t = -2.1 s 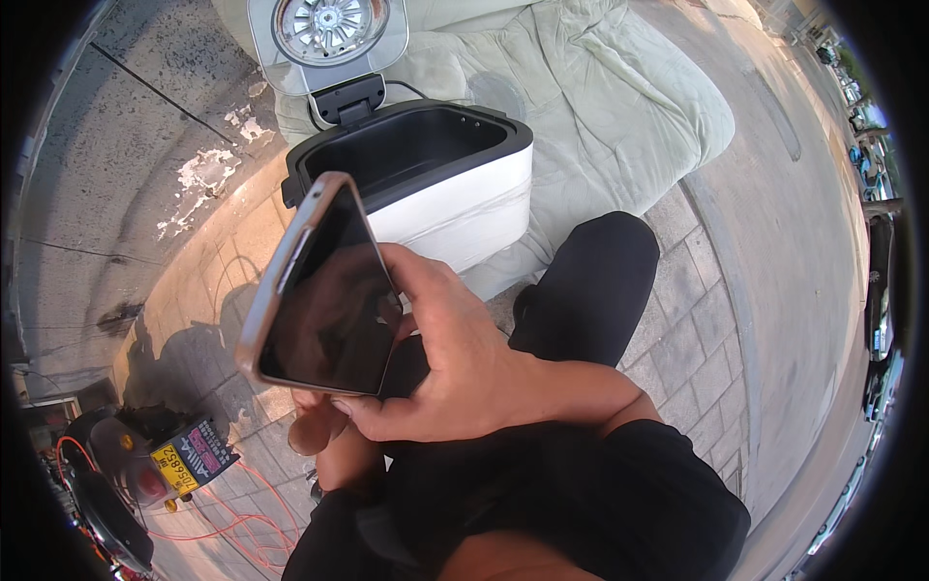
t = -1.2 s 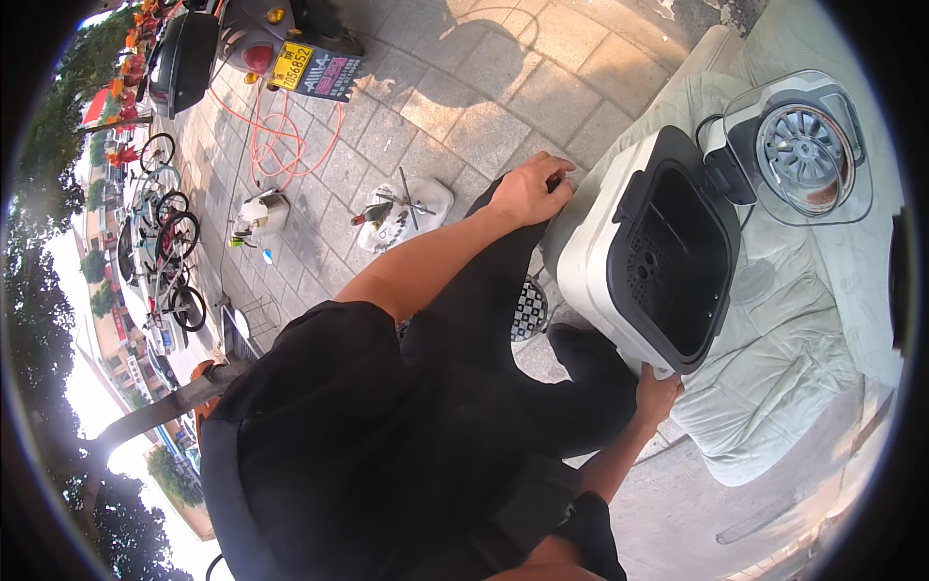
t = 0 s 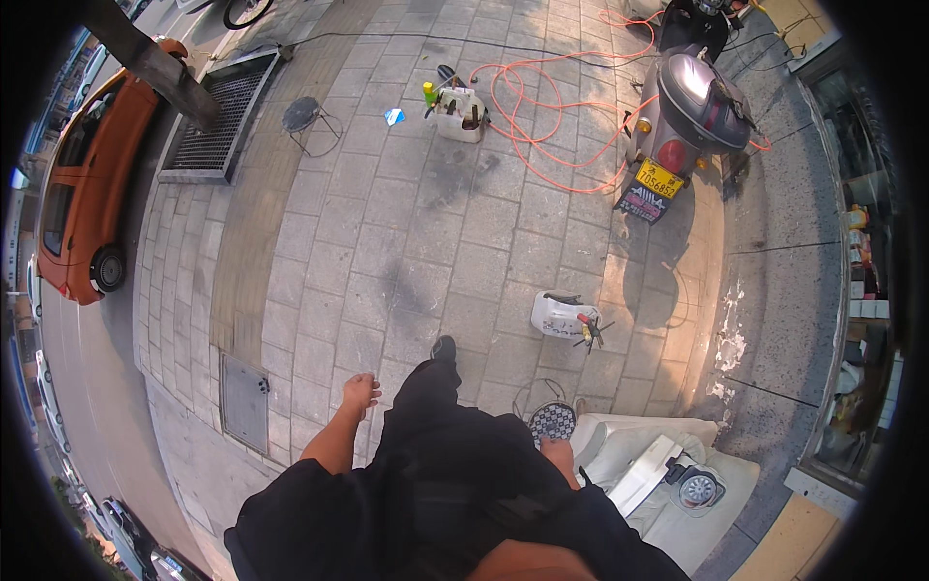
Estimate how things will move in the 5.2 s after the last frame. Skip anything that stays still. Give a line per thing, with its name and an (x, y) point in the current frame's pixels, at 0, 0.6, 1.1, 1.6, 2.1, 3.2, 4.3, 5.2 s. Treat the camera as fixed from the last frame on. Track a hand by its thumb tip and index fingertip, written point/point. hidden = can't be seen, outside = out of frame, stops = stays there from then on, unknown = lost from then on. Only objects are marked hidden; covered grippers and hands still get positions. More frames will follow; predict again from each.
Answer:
left hand: (376, 378)/(377, 380) (358, 250)/(363, 258) (311, 141)/(313, 149) outside outside outside outside outside
right hand: (547, 442)/(548, 450) (562, 261)/(567, 267) (491, 95)/(493, 102) (418, 38)/(423, 49) outside outside outside outside

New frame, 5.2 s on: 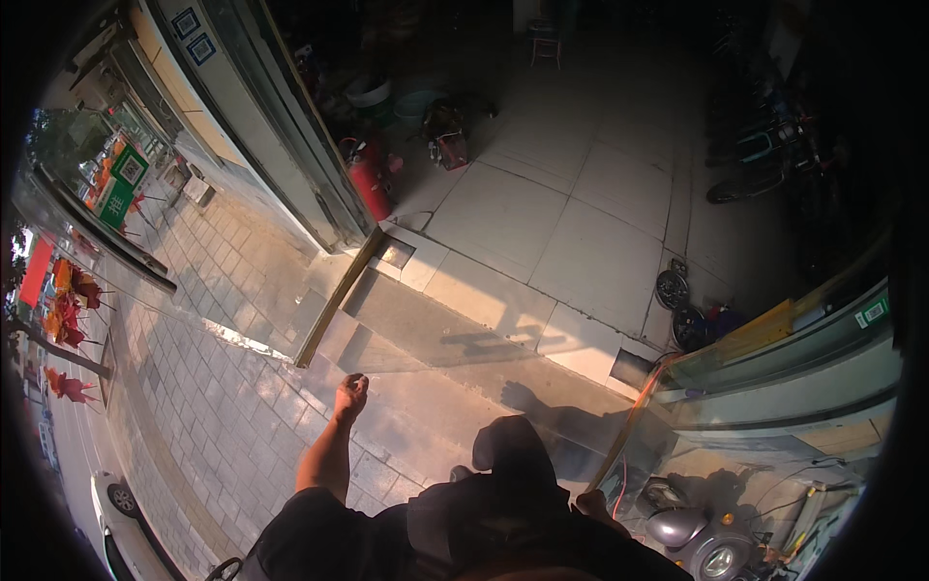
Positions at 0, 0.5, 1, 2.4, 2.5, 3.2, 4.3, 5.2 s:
left hand: (368, 387)/(366, 386) (428, 416)/(426, 425) (466, 100)/(466, 105) outside outside outside outside outside
right hand: (581, 501)/(582, 504) (597, 293)/(595, 304) (649, 210)/(647, 216) (583, 29)/(585, 29) (569, 10)/(569, 10) outside outside outside

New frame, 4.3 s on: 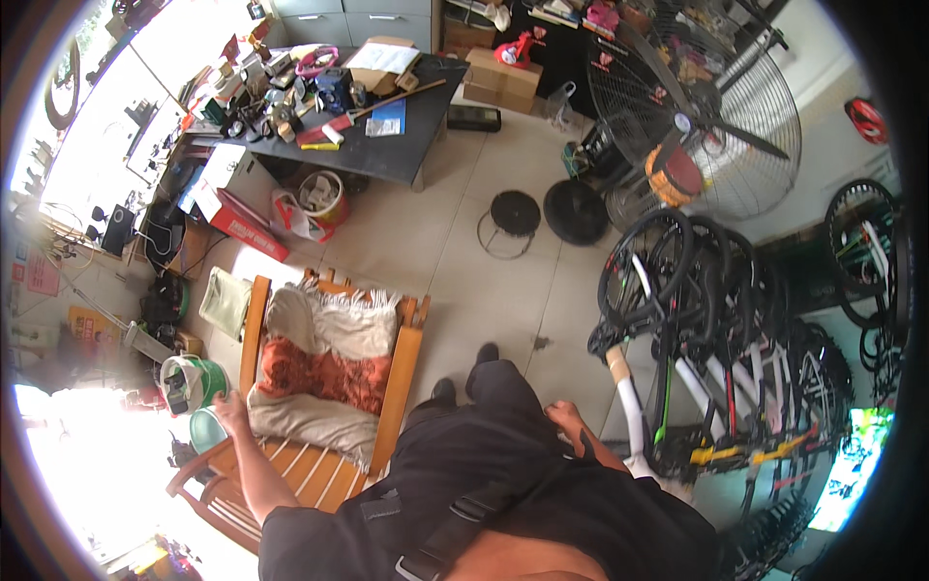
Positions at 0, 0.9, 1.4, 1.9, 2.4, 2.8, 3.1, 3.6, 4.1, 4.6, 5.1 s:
left hand: (229, 389)/(218, 389) (390, 199)/(390, 211) (412, 52)/(409, 61) (433, 44)/(429, 52) outside outside outside outside outside outside (546, 11)/(544, 14)
right hand: (547, 410)/(545, 416) (552, 163)/(554, 168) (518, 52)/(520, 57) (573, 77)/(578, 79) (527, 31)/(529, 35) outside outside (490, 3)/(490, 7) (484, 29)/(484, 34) (525, 7)/(522, 14) (537, 7)/(541, 15)

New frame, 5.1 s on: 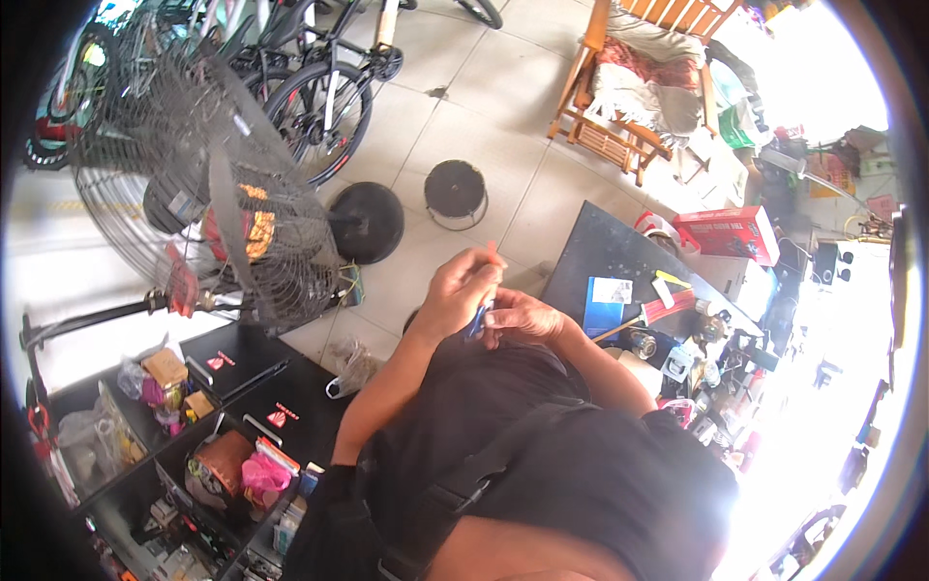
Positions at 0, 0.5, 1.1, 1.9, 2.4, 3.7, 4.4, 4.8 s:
blue and yellow tape measure: (479, 315) (537, 109) outside outside outside outside hidden (846, 77)
left hand: (496, 271)/(501, 269) (516, 104)/(516, 110) outside outside outside outside (817, 32)/(817, 32) (830, 52)/(830, 52)
right hand: (489, 316)/(475, 311) (526, 133)/(529, 120) outside outside outside outside/(771, 2) (824, 54)/(822, 54) (838, 82)/(836, 83)

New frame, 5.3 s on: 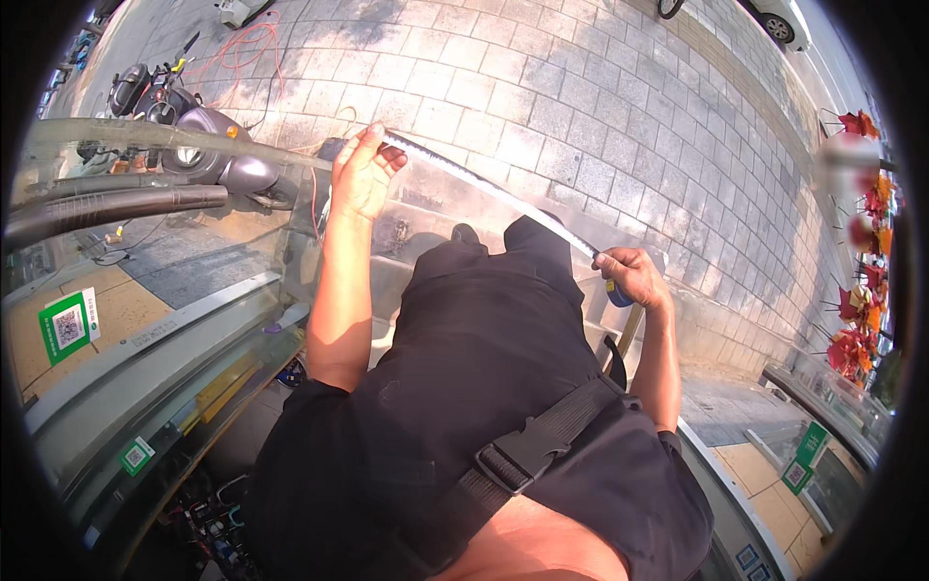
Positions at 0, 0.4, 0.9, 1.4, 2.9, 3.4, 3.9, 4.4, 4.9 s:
blue and yellow tape measure: (618, 290) (574, 106) outside outside outside outside (126, 11) (106, 41) (99, 69)
left hand: (376, 130)/(379, 129) (348, 38)/(352, 38) outside/(335, 0) outside (148, 21)/(150, 21) (117, 47)/(119, 45) (121, 62)/(125, 59) (99, 92)/(103, 91) (87, 127)/(87, 130)
right hand: (599, 259)/(598, 270) (558, 100)/(562, 112) outside/(492, 5) outside outside outside (122, 19)/(125, 18) (103, 49)/(106, 47) (96, 76)/(99, 75)

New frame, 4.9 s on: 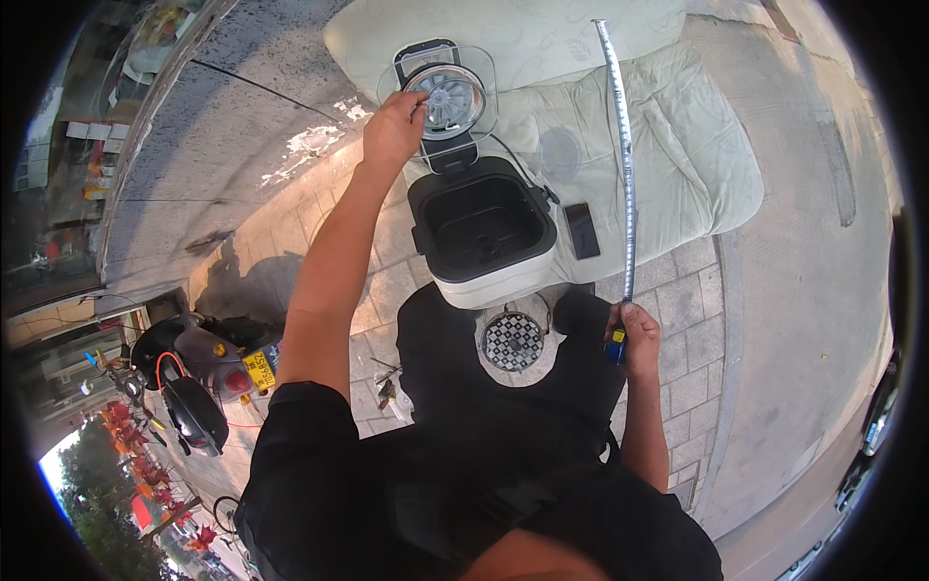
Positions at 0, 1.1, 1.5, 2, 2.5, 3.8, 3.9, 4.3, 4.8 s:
blue and yellow tape measure: (617, 346) (590, 245) (570, 177) (538, 145) (551, 144) (544, 141) (545, 142) (544, 133) (537, 127)
thin gray ring: (447, 99) (426, 100) (450, 112) (456, 110) (459, 110) (453, 106) (455, 106) (454, 99) (447, 96)
left hand: (424, 106)/(424, 96) (401, 87)/(395, 73) (424, 93)/(417, 79) (428, 102)/(429, 90) (427, 102)/(431, 91) (405, 93)/(420, 94) (405, 93)/(420, 95) (403, 89)/(415, 91) (394, 89)/(403, 89)
right hand: (627, 305)/(613, 313) (591, 209)/(583, 213) (551, 151)/(548, 153) (513, 124)/(514, 129) (530, 122)/(529, 126) (522, 117)/(524, 123) (523, 117)/(524, 123) (521, 109)/(522, 116) (510, 104)/(513, 110)

